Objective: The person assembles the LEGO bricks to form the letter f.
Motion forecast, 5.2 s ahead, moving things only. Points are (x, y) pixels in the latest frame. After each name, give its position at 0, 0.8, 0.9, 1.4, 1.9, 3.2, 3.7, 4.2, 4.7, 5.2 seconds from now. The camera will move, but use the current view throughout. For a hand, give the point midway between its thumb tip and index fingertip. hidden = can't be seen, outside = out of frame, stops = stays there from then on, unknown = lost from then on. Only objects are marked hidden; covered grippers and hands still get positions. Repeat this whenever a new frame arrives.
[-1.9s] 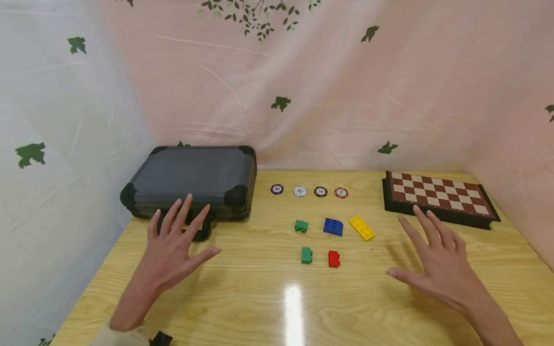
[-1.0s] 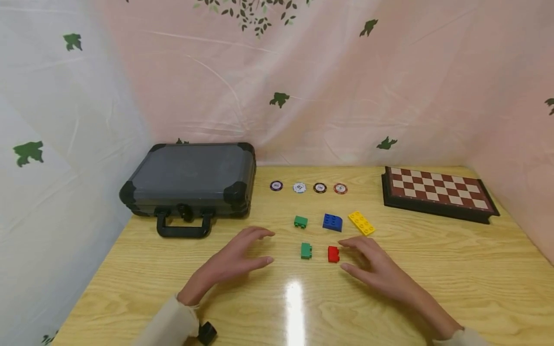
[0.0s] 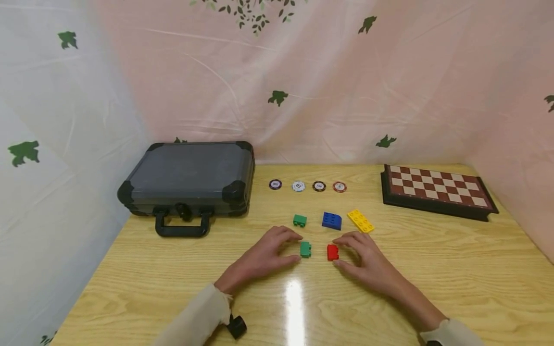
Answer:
red LEGO brick: (332, 253) (332, 253) (332, 253) (332, 253) (333, 252) (333, 250) (333, 250) (330, 250) (325, 250) (320, 249)
right hand: (334, 252) (333, 253) (333, 252) (333, 253) (334, 253) (333, 250) (333, 249) (329, 250) (324, 251) (320, 251)

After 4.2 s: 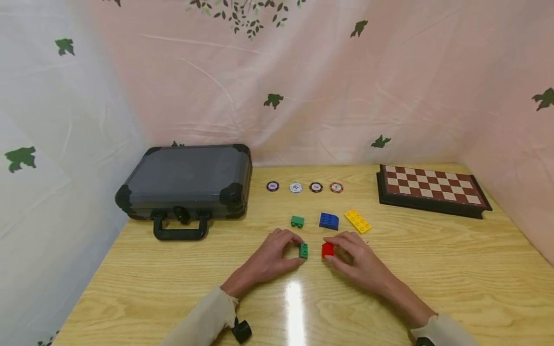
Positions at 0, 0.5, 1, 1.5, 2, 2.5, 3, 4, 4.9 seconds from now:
red LEGO brick: (327, 250) (322, 250) (317, 249) (314, 248) (312, 248) stops
right hand: (327, 250) (322, 251) (317, 251) (313, 249) (312, 250) (309, 249) stops

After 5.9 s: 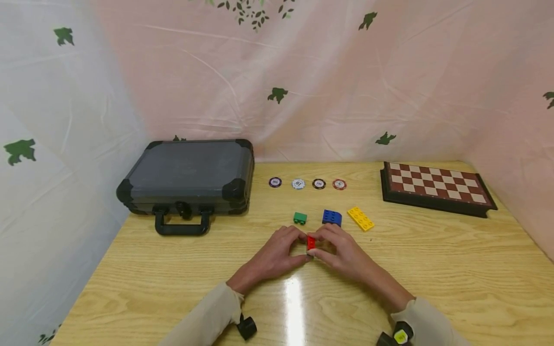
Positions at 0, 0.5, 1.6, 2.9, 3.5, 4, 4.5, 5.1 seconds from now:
right hand: (310, 245) (309, 245) (309, 246) (309, 246) (336, 229) (357, 222) (366, 219) (366, 222)

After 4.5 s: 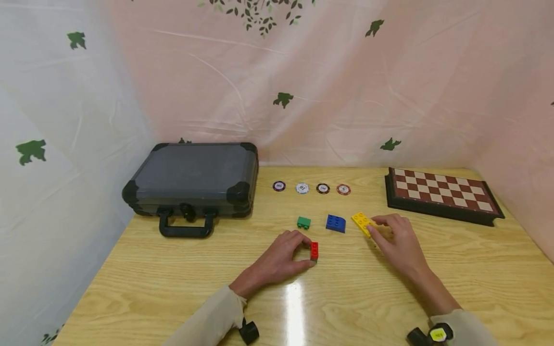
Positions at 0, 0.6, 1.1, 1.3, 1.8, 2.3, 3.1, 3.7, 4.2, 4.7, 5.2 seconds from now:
yellow LEGO plate: (364, 224) (365, 224) (364, 224) (364, 224) (364, 225) (365, 225) (361, 221) (349, 227) (339, 232) (329, 240) (323, 245)
right hand: (371, 224) (370, 227) (369, 229) (368, 229) (368, 229) (370, 228) (367, 227) (355, 231) (345, 236) (336, 242) (328, 247)

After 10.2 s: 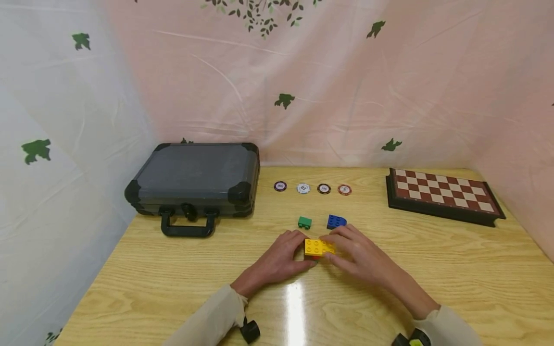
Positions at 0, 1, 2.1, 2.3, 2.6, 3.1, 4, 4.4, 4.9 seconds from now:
green LEGO brick: (305, 223) (305, 223) (305, 223) (305, 222) (306, 222) (307, 223) (311, 218) (316, 219) (319, 222)
right hand: (323, 248) (315, 221) (305, 221) (305, 221) (305, 224) (306, 224) (311, 219) (313, 220) (318, 223)

